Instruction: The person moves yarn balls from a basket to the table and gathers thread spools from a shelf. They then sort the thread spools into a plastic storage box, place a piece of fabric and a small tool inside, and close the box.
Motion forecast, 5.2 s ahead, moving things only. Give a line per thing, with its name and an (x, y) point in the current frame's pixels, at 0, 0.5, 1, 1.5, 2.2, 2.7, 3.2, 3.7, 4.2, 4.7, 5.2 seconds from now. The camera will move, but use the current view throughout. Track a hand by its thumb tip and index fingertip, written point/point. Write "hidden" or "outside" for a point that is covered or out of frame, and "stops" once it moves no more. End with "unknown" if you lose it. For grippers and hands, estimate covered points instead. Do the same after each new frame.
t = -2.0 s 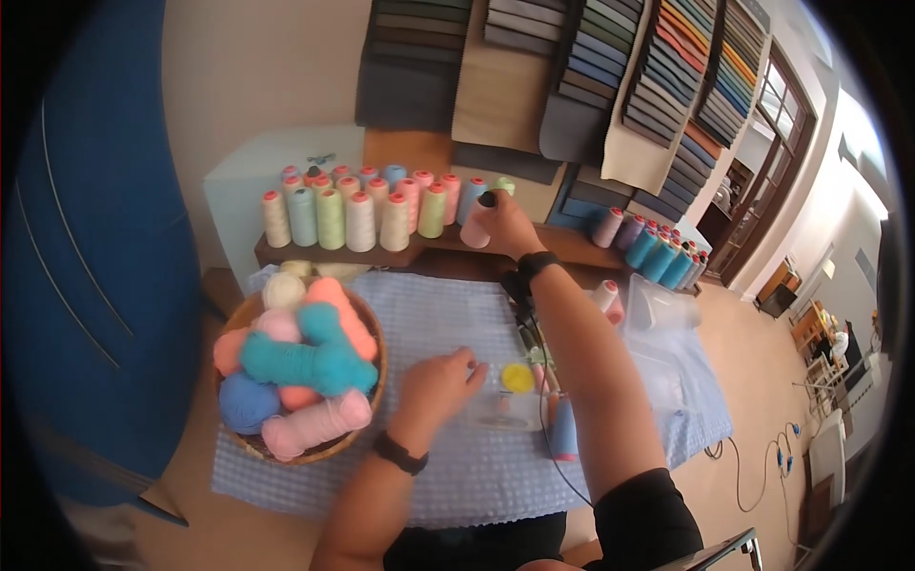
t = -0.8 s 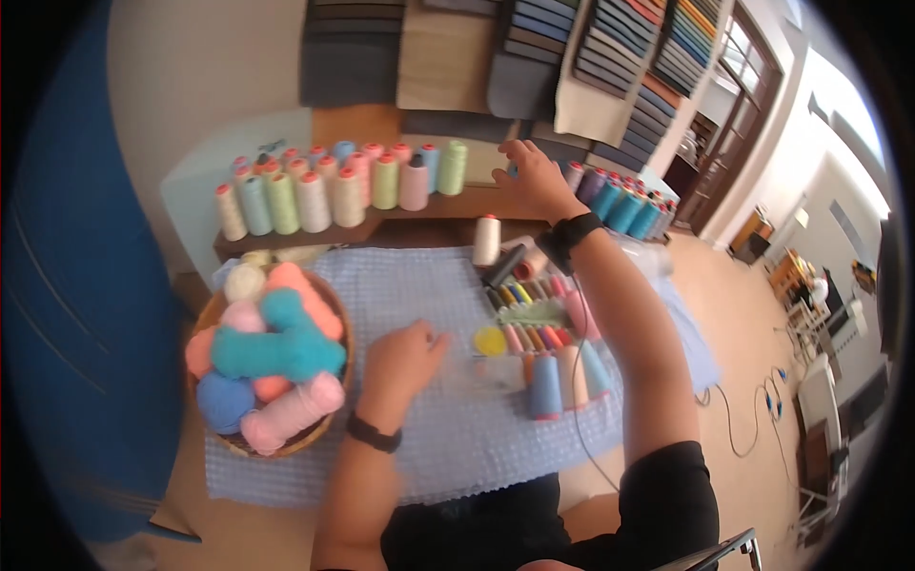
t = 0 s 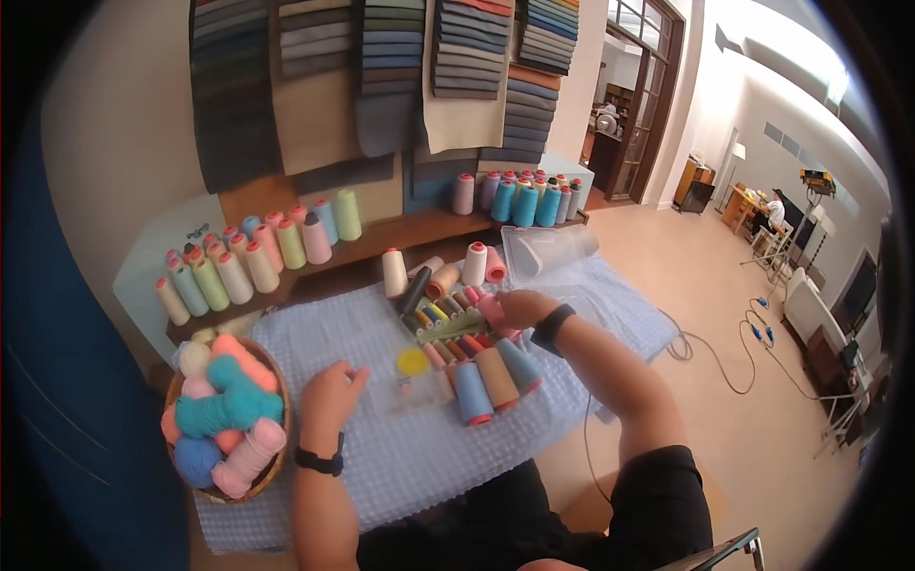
pink thread cone: (495, 313) (490, 297) (447, 245) (411, 210) (381, 216) (370, 214) stops
right hand: (496, 324)/(503, 313) (495, 313)/(498, 297) (446, 262)/(456, 236) (409, 214)/(427, 199) (378, 220)/(395, 205) (368, 222)/(384, 201) (367, 226)/(382, 201) (420, 201)/(424, 189) (529, 277)/(530, 272) (501, 310)/(501, 302) (494, 338)/(496, 331)

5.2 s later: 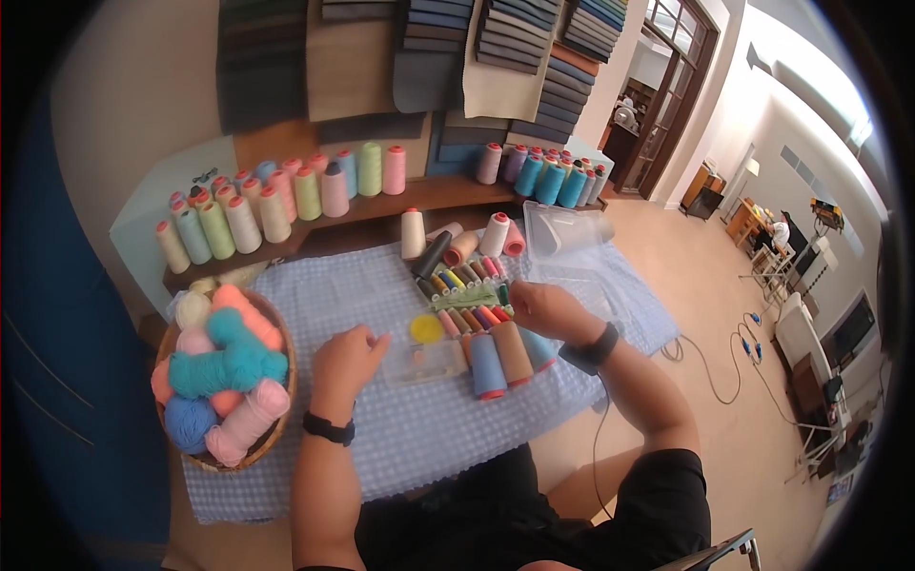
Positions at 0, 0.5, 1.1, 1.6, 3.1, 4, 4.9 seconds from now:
tan thread cone: (512, 353) (512, 353) (512, 353) (513, 355) (463, 205) (433, 184) (434, 174)
right hand: (516, 312)/(519, 305) (513, 320)/(518, 313) (521, 379)/(498, 336) (522, 376)/(494, 334) (474, 214)/(472, 185) (434, 185)/(443, 170) (425, 188)/(439, 173)

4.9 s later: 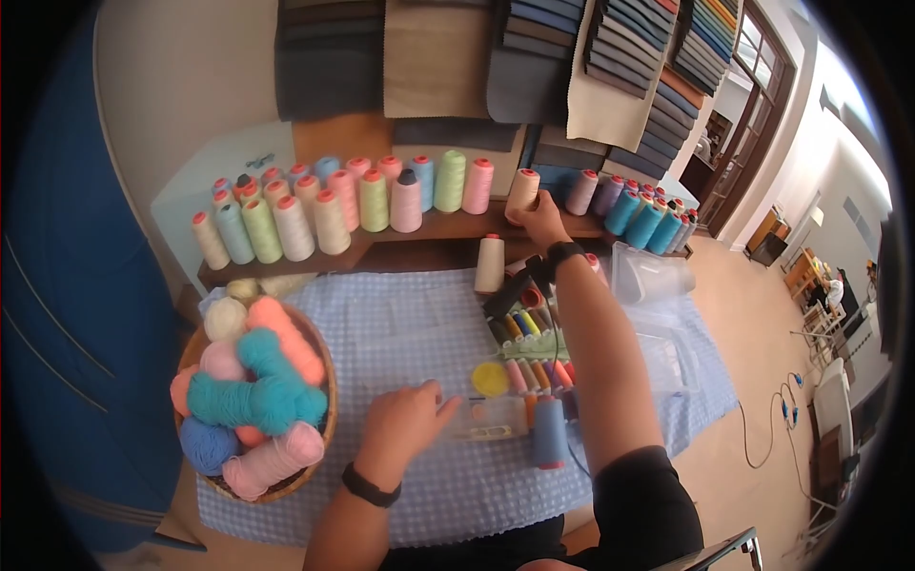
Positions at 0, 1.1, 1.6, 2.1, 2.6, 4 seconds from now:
tan thread cone: (522, 196) (505, 185) stops
left hand: (457, 403)/(432, 405) (456, 395)/(434, 393) (505, 388)/(478, 393) (492, 355)/(497, 347) (486, 353)/(487, 343) (472, 353)/(467, 350)
right hand: (509, 210)/(526, 195) (550, 216)/(550, 213) (590, 315)/(600, 304) (520, 345)/(520, 334) (506, 350)/(504, 340) (490, 357)/(507, 346)

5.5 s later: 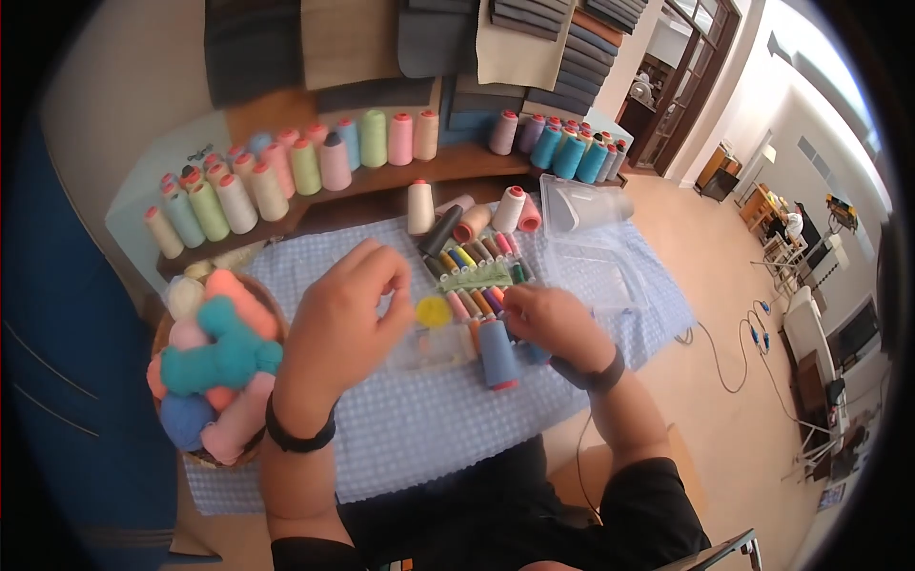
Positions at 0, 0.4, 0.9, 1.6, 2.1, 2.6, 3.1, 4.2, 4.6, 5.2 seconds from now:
periwinkle blue thread cone: (497, 354) (495, 360) (474, 266) (363, 159) stops
light teal-blue thread cone: (536, 351) (536, 351) (536, 351) (536, 351) (536, 351) (536, 351) (539, 331) (511, 188) (461, 144) (451, 136)
left hand: (396, 292)/(391, 286) (396, 307)/(392, 300) (409, 362)/(411, 354) (400, 479)/(399, 468) (391, 470)/(387, 457) (434, 423)/(437, 419) (422, 317)/(415, 310) (405, 311)/(408, 302) stops
right hand: (511, 315)/(514, 308) (478, 339)/(492, 320) (474, 268)/(475, 225) (362, 156)/(372, 133) (359, 155)/(369, 129) (467, 174)/(471, 159) (544, 327)/(553, 309) (499, 193)/(523, 150) (452, 145)/(475, 129) (441, 141)/(465, 123)

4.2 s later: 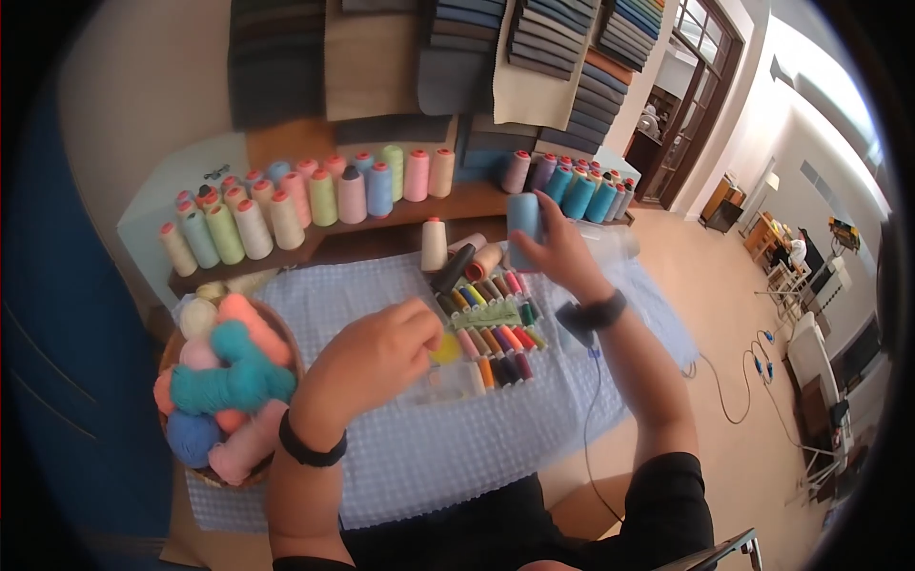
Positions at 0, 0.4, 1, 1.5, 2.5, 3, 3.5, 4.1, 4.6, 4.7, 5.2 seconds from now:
light teal-blue thread cone: (525, 231) (474, 183) (465, 174) stops
white thread cone: (517, 251) (517, 251) (517, 251) (517, 251) (515, 252) (514, 253) (517, 204) (487, 184) (488, 176) stops
left hand: (422, 350)/(425, 343) (420, 344)/(419, 338) (423, 344)/(423, 338) (432, 358)/(434, 354) (427, 378)/(424, 369) (441, 383)/(430, 358) (444, 381)/(433, 355) (434, 366)/(426, 341) (438, 365)/(428, 342) (437, 365)/(428, 343) (446, 371)/(438, 346)
right hand: (513, 236)/(537, 193) (467, 184)/(489, 169) (455, 178)/(479, 161) (493, 181)/(504, 162) (507, 246)/(509, 226) (520, 239)/(523, 232) (520, 196)/(528, 178) (487, 174)/(496, 155) (479, 188)/(497, 171) (478, 188)/(496, 174) (498, 187)/(514, 171)

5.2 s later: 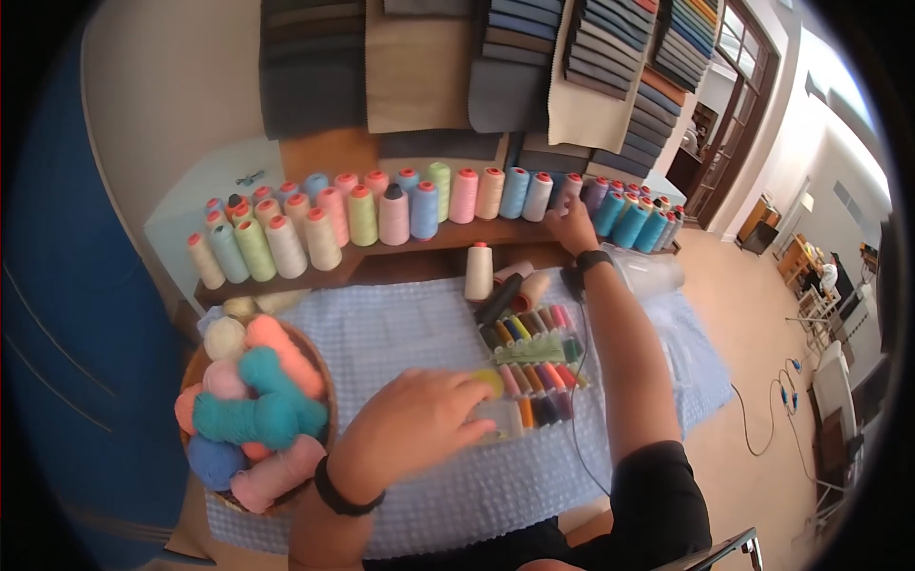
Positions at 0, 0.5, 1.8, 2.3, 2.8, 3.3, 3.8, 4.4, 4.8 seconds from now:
coral pink thread cone: hidden hidden (595, 262) (627, 216) (585, 209) (562, 210) stops
left hand: (492, 427)/(485, 400) (501, 431)/(491, 406) (427, 441)/(421, 414) (426, 437)/(420, 416) stops
right hand: (548, 211)/(565, 195) (577, 278)/(580, 269) (585, 284)/(595, 270) (607, 234)/(635, 209) (566, 223)/(591, 211) (547, 220)/(568, 206) (554, 218)/(575, 204) (543, 280)/(557, 273) (527, 274)/(536, 286)

